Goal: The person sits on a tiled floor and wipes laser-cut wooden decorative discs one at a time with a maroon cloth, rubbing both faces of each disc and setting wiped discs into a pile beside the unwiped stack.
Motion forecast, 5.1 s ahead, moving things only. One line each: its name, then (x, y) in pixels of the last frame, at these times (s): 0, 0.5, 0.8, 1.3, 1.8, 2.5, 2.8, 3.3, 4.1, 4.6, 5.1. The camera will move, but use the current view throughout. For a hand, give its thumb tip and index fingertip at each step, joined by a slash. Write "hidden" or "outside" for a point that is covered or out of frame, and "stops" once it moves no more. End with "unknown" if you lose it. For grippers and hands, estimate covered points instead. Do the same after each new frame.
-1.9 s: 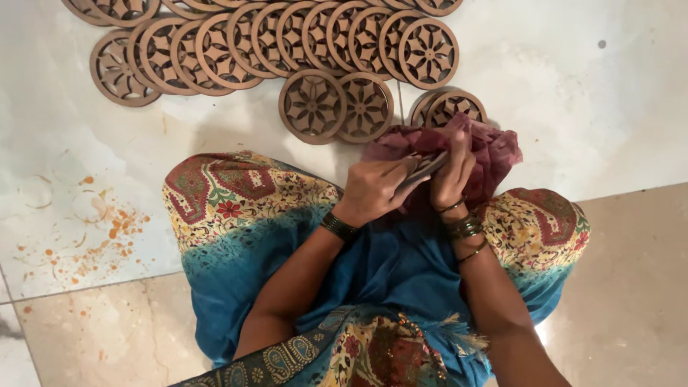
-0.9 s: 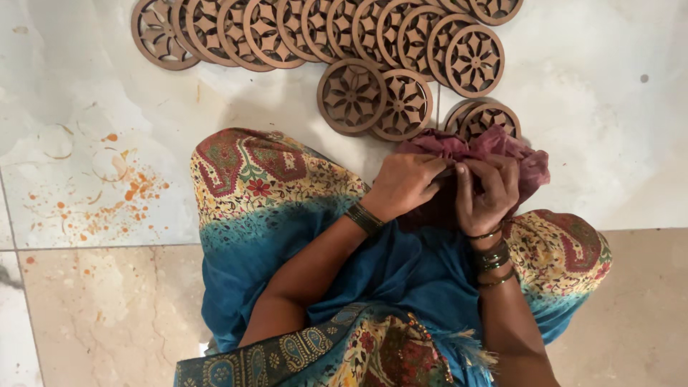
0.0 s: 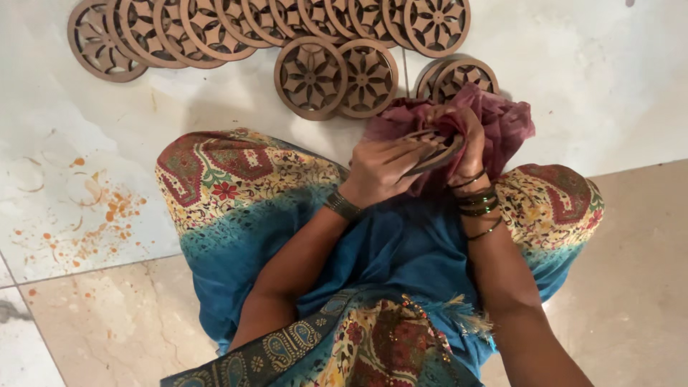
round wooden disc with floral cutouts: (430, 153) (400, 114) (411, 122) (394, 121) (400, 116) (414, 122) (408, 121) (417, 119) (417, 122) (398, 127) (399, 125)
maroon cloth: (468, 134) (455, 141) (452, 149) (462, 141) (467, 136) (469, 136) (466, 136) (465, 136) (468, 137) (476, 136) (474, 134)
left hand: (421, 162)/(434, 143) (406, 129)/(408, 106) (412, 131)/(419, 109) (400, 122)/(405, 101) (401, 123)/(407, 100) (419, 123)/(416, 103) (407, 127)/(414, 104) (419, 125)/(422, 103) (418, 128)/(421, 106) (401, 129)/(409, 106) (402, 130)/(407, 110)
right hand: (459, 107)/(444, 111) (536, 94)/(490, 98) (465, 91)/(463, 91) (420, 115)/(417, 88) (425, 109)/(426, 87) (457, 105)/(456, 82) (439, 119)/(440, 95) (455, 103)/(458, 79) (453, 106)/(449, 82) (426, 121)/(420, 94) (420, 120)/(418, 99)

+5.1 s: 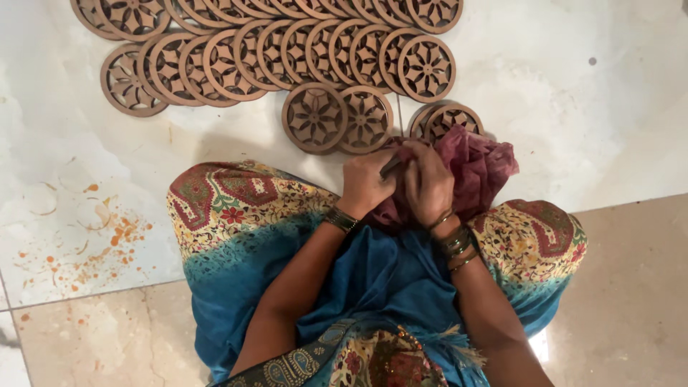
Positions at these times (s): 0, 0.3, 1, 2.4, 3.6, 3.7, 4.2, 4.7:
left hand: (397, 169)/(401, 151) (394, 169)/(395, 158) (399, 168)/(400, 154) (381, 172)/(378, 164) (384, 165)/(390, 151) (388, 165)/(394, 145) (382, 170)/(380, 165) (402, 166)/(402, 149)
right hand: (413, 160)/(411, 142) (402, 163)/(400, 148) (419, 164)/(412, 139) (403, 171)/(396, 145) (398, 176)/(391, 155) (403, 169)/(398, 147) (400, 172)/(395, 150) (425, 154)/(424, 134)

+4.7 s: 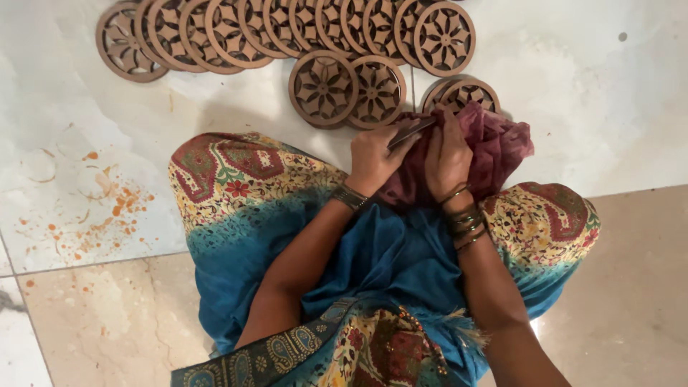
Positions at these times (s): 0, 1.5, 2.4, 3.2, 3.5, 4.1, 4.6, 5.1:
round wooden disc with floral cutouts: (412, 132) (413, 133) (433, 105) (513, 108) (495, 113) (475, 86) (511, 98) (505, 144)
maroon cloth: (475, 153) (478, 149) (455, 162) (499, 166) (498, 165) (504, 162) (493, 170) (503, 201)
left hand: (413, 140)/(414, 121) (412, 139)/(416, 120) (436, 114)/(441, 91) (522, 112)/(509, 96) (499, 120)/(488, 108) (415, 97)/(430, 63) (429, 105)/(477, 85) (502, 115)/(491, 114)
right hand: (438, 128)/(438, 106) (447, 126)/(444, 105) (474, 103)/(464, 77) (561, 90)/(555, 67) (551, 99)/(554, 73) (585, 93)/(566, 64) (592, 88)/(568, 60) (579, 103)/(544, 87)

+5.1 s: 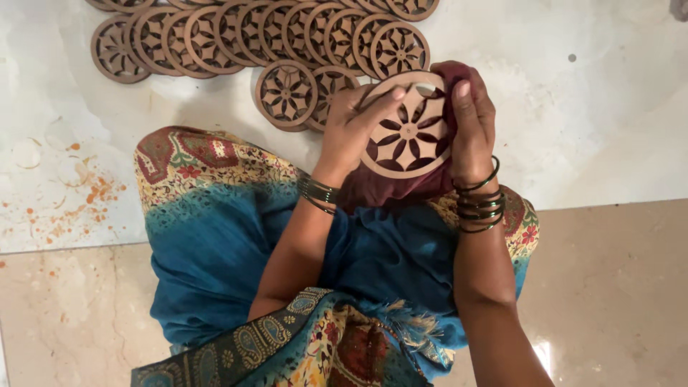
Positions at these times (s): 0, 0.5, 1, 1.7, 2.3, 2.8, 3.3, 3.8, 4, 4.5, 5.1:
round wooden disc with floral cutouts: (409, 126) (406, 94) (415, 98) (426, 93) (418, 102) (421, 112) (427, 114) (428, 101) (436, 94) (424, 134) (435, 96)
maroon cloth: (411, 181) (412, 160) (401, 165) (412, 164) (411, 167) (407, 176) (409, 176) (405, 169) (415, 167) (408, 190) (424, 172)
left hand: (398, 95)/(398, 100) (360, 88)/(370, 98) (381, 72)/(398, 82) (427, 50)/(430, 57) (402, 62)/(414, 53) (413, 79)/(413, 67) (402, 75)/(417, 81) (391, 62)/(403, 62) (381, 84)/(398, 74) (431, 95)/(422, 111) (376, 91)/(394, 74)
right hand: (463, 84)/(438, 72) (464, 74)/(443, 57) (475, 64)/(448, 57) (487, 59)/(464, 52) (485, 66)/(457, 57) (501, 83)/(476, 62) (490, 71)/(464, 69) (489, 75)/(473, 65) (507, 80)/(493, 61) (460, 90)/(447, 83) (513, 90)/(498, 64)

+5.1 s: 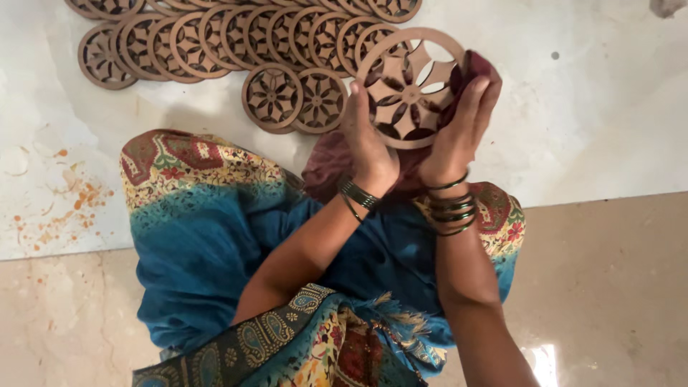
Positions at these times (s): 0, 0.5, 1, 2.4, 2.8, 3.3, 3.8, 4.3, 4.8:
round wooden disc with floral cutouts: (412, 90) (401, 99) (402, 68) (286, 96) (266, 94) (243, 96) (238, 90) (229, 80) (208, 74)
maroon cloth: (403, 167) (393, 171) (393, 153) (333, 151) (324, 142) (327, 165) (304, 155) (270, 152) (254, 144)
left hand: (352, 87)/(372, 70) (379, 57)/(389, 61) (391, 98)/(344, 17) (224, 69)/(289, 61) (202, 76)/(258, 63) (171, 78)/(233, 52) (173, 81)/(228, 55) (155, 76)/(216, 50) (141, 78)/(188, 47)
right hand: (486, 80)/(472, 56) (452, 65)/(443, 53) (433, 94)/(458, 68) (342, 100)/(348, 69) (238, 111)/(210, 69) (277, 134)/(254, 101) (225, 142)/(206, 103) (204, 143)/(171, 99) (184, 139)/(151, 99)

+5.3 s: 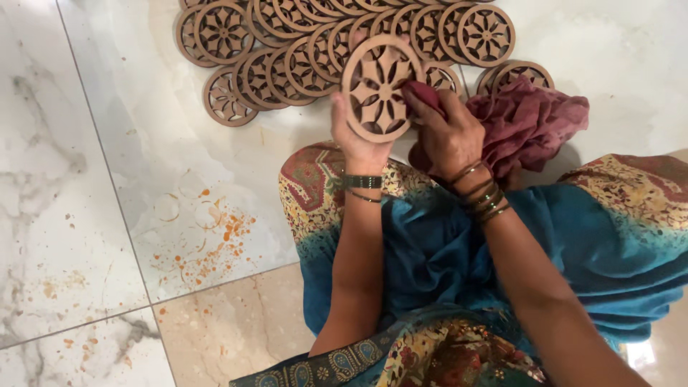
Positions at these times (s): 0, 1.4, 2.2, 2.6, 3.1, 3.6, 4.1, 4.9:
round wooden disc with floral cutouts: (384, 89) (406, 94) (410, 99) (412, 96) (413, 89) (398, 90) (387, 88) (399, 92)
maroon cloth: (511, 127) (517, 111) (515, 114) (508, 114) (498, 113) (495, 115) (502, 120) (494, 111)
left hand: (331, 97)/(363, 54) (371, 103)/(394, 58) (373, 108)/(396, 63) (368, 100)/(402, 52) (352, 88)/(409, 64) (348, 101)/(376, 103) (334, 102)/(364, 53) (354, 126)/(378, 70)
right hand: (432, 119)/(412, 93) (451, 79)/(459, 64) (461, 71)/(460, 66) (462, 62)/(475, 43) (389, 134)/(376, 110) (381, 133)/(374, 113) (433, 143)/(412, 124) (420, 128)/(409, 93)

